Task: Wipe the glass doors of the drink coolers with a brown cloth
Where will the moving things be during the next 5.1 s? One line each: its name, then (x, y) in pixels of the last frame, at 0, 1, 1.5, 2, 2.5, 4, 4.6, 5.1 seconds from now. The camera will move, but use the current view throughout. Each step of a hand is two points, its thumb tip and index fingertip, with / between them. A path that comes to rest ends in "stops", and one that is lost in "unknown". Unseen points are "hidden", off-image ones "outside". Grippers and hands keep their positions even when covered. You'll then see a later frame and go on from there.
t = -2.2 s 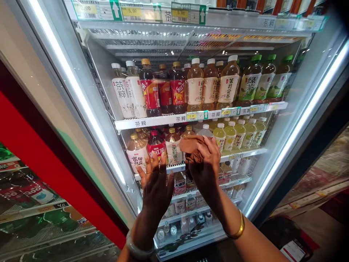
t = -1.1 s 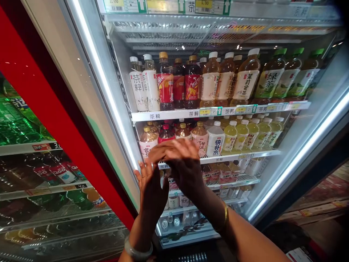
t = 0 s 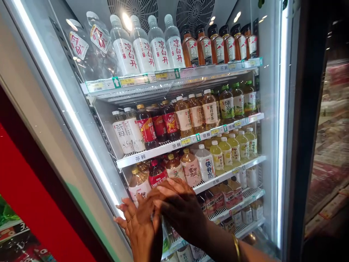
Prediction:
brown cloth: (158, 200) (195, 178) (213, 166) (224, 158) (238, 150) (270, 135) (269, 121) (271, 114)
left hand: (151, 208)/(141, 197) (188, 189)/(182, 171) (200, 177)/(195, 160) (209, 168)/(208, 151) (222, 160)/(224, 143) (286, 153)/(275, 129) (277, 132)/(289, 115) (279, 125)/(286, 113)
right hand: (165, 206)/(157, 199) (197, 186)/(192, 177) (218, 173)/(214, 164) (229, 166)/(227, 157) (240, 157)/(240, 148) (268, 142)/(269, 133) (284, 123)/(276, 111) (278, 124)/(279, 112)

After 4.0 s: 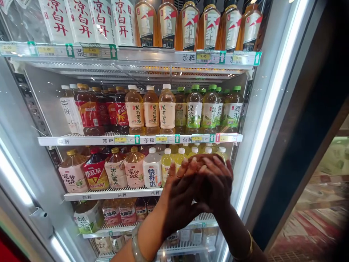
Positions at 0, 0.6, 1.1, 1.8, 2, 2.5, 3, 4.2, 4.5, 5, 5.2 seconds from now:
brown cloth: (202, 173) (218, 153) (217, 144) (222, 172) (220, 171) (227, 161) (223, 175) (217, 185) (213, 189) (213, 184) (214, 195)
left hand: (209, 206)/(202, 169) (225, 171)/(242, 156) (226, 163)/(236, 150) (233, 187)/(239, 182) (223, 183)/(232, 180) (235, 172)/(241, 166) (231, 182)/(239, 178) (224, 193)/(232, 188) (218, 196)/(225, 193) (224, 197)/(229, 193) (224, 204)/(229, 203)
right hand: (197, 180)/(200, 170) (236, 163)/(233, 142) (234, 161)/(238, 144) (238, 164)/(245, 148) (237, 164)/(243, 149) (238, 169)/(238, 156) (232, 169)/(235, 157) (233, 180)/(235, 167) (233, 184)/(233, 171) (226, 185)/(234, 173) (226, 188)/(233, 175)

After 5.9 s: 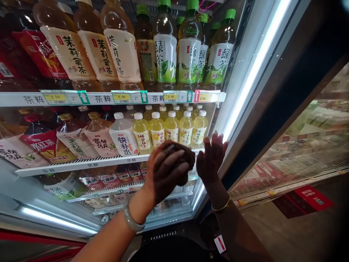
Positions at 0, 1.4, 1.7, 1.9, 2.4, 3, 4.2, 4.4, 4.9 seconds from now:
brown cloth: (176, 159) hidden (150, 163) (122, 165) (97, 162) (101, 170) (36, 164) (69, 179) (64, 183)
right hand: (201, 153)/(206, 139) (184, 159)/(194, 134) (173, 156)/(191, 136) (163, 159)/(182, 139) (145, 160)/(144, 147) (145, 162)/(145, 149) (116, 169)/(107, 157) (117, 168)/(108, 158) (110, 169)/(97, 156)

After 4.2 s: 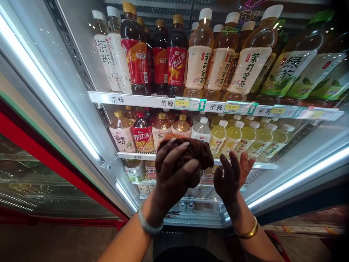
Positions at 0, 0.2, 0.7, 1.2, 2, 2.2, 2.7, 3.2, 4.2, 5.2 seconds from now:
brown cloth: (185, 155) (197, 171) (190, 173) (165, 172) (143, 175) (120, 167) (125, 171) (109, 154) (105, 129) (145, 124)
left hand: (199, 169)/(199, 166) (207, 180)/(210, 179) (198, 183)/(203, 182) (175, 181)/(176, 181) (154, 180)/(153, 180) (132, 173)/(128, 173) (126, 180)/(123, 165) unknown
right hand: (217, 168)/(219, 157) (216, 167)/(218, 157) (217, 167)/(219, 156) (189, 170)/(184, 163) (158, 176)/(149, 165) (157, 175)/(146, 164) (113, 212)/(109, 195) (101, 174)/(93, 169) (88, 140)/(90, 143) (133, 136)/(134, 139)

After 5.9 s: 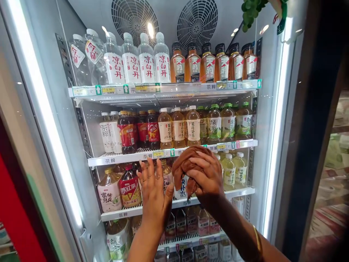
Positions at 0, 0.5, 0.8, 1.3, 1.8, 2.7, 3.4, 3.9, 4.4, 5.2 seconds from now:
brown cloth: (192, 166) (203, 163) (215, 152) (220, 157) (224, 161) (238, 158) (255, 141) (262, 139) (277, 148) (265, 160)
left hand: (170, 181)/(159, 160) (190, 174)/(179, 154) (193, 171)/(186, 151) (195, 170)/(191, 150) (197, 170)/(194, 150) (211, 168)/(213, 149) (222, 170)/(229, 148) (238, 166)/(238, 148) (252, 172)/(251, 153) (245, 177)/(246, 160)
right hand: (190, 172)/(184, 171) (204, 167)/(198, 167) (215, 164)/(209, 160) (211, 159)/(212, 158) (215, 161)/(214, 157) (230, 160)/(232, 159) (241, 151)/(247, 146) (250, 152)/(255, 148) (261, 158)/(269, 154) (259, 173)/(259, 169)

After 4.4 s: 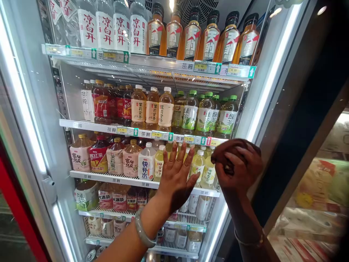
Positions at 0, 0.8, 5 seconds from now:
brown cloth: (234, 153) (216, 163) hidden
left hand: (196, 172)/(194, 149) (191, 175)/(191, 156) unknown
right hand: (215, 160)/(220, 157) (204, 175)/(205, 171) unknown

